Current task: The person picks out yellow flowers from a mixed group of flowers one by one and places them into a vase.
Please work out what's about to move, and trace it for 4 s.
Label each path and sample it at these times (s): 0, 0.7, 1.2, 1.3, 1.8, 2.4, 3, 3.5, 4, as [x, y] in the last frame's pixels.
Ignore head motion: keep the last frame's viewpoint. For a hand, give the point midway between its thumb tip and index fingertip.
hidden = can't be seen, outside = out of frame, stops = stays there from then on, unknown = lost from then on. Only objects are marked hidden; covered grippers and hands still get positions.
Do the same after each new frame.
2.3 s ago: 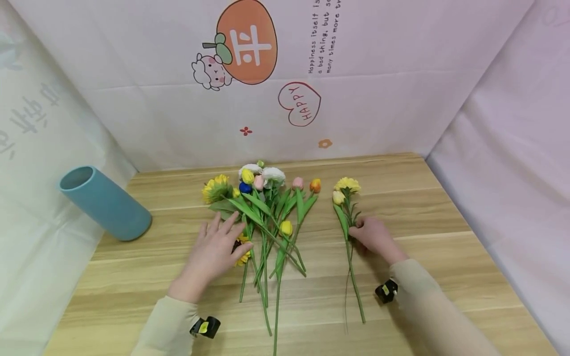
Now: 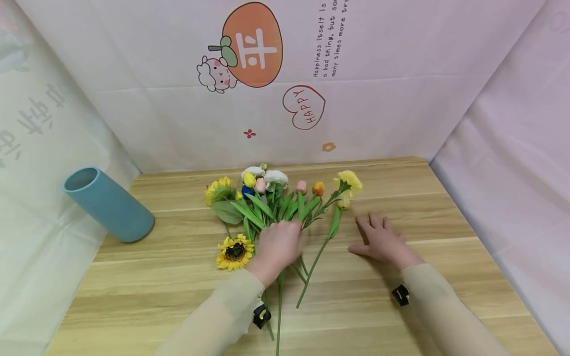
yellow carnation: [332, 199] [325, 177] [248, 151] [239, 148] [176, 117] [106, 90] [85, 152] [80, 154] [80, 154]
left hand: [304, 234] [263, 192] [183, 170] [170, 165] [128, 148] [94, 148] [97, 185] [242, 200] [320, 240]

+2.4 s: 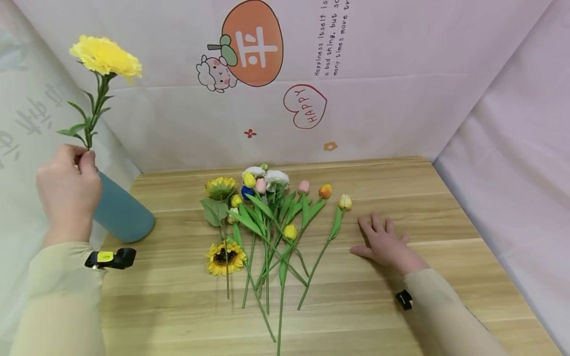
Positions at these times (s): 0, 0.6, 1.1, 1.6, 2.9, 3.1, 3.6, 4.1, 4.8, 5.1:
yellow carnation: [101, 91] [80, 156] [65, 163] stops
pale yellow tulip: [335, 229] [335, 229] [335, 229] [335, 229] [371, 193] [359, 192] [251, 177] [182, 162] [95, 164] [79, 162]
left hand: [92, 149] [95, 187] [242, 202] [321, 242] [339, 209] [319, 199] [224, 184] [147, 167] [94, 168] [81, 168]

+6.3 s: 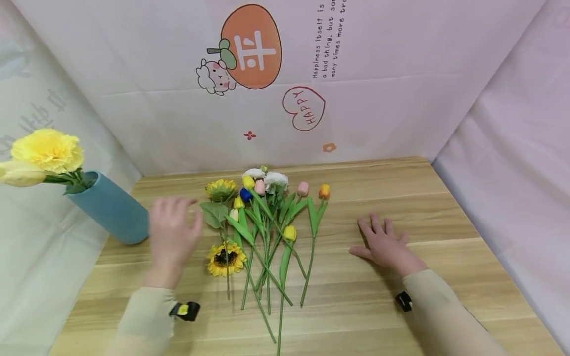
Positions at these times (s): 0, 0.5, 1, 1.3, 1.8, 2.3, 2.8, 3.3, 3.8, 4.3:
orange-yellow tulip: [315, 220] [315, 220] [315, 220] [314, 219] [334, 224] [348, 205] [370, 204] [306, 184] [202, 154] [145, 134]
left hand: [200, 203] [306, 237] [315, 246] [313, 248] [315, 242] [323, 228] [329, 214] [267, 189] [173, 166] [129, 154]

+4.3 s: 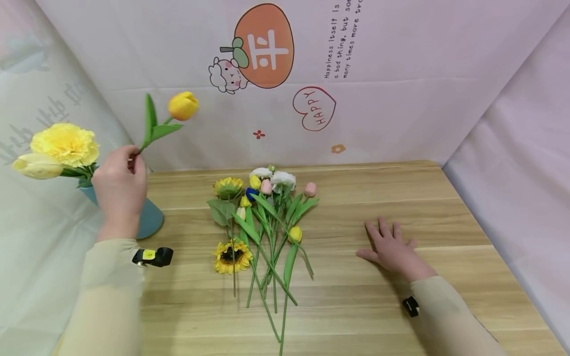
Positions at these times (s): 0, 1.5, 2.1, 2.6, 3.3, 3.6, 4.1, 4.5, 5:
orange-yellow tulip: [158, 131] [107, 161] stops
sunflower with leaves: [229, 207] [229, 207] [229, 207] [233, 207] [223, 183] [224, 170] [237, 163] [247, 168] [242, 179]
left hand: [142, 150] [136, 196] [233, 232] [235, 234] [227, 217] [224, 208] [222, 200] [219, 199] [203, 186]

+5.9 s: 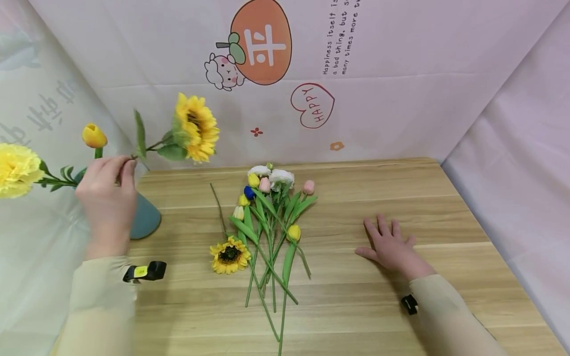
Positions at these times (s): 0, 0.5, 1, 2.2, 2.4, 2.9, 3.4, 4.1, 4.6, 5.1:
sunflower with leaves: [171, 140] [81, 135] [64, 147] [74, 150] stops
sunflower with bare stem: [229, 248] [229, 248] [229, 248] [229, 248] [229, 249] [230, 250] [231, 245] [233, 229] [224, 218] [197, 208]
left hand: [135, 156] [94, 162] [94, 179] [223, 225] [227, 225] [222, 224] [211, 224] [205, 207] [189, 195] [159, 185]

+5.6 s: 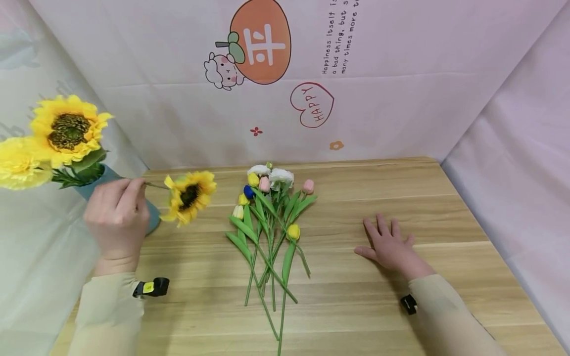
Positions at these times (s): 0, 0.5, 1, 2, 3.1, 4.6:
sunflower with bare stem: [177, 193] [158, 181] [90, 163] [91, 157] stops
blue tulip: [249, 192] [249, 192] [249, 192] [249, 192] [249, 192] [255, 162]
bright yellow tulip: [253, 180] [253, 180] [253, 180] [253, 180] [253, 180] [296, 154]
left hand: [143, 177] [128, 172] [82, 162] [155, 203] [277, 254] [249, 230]

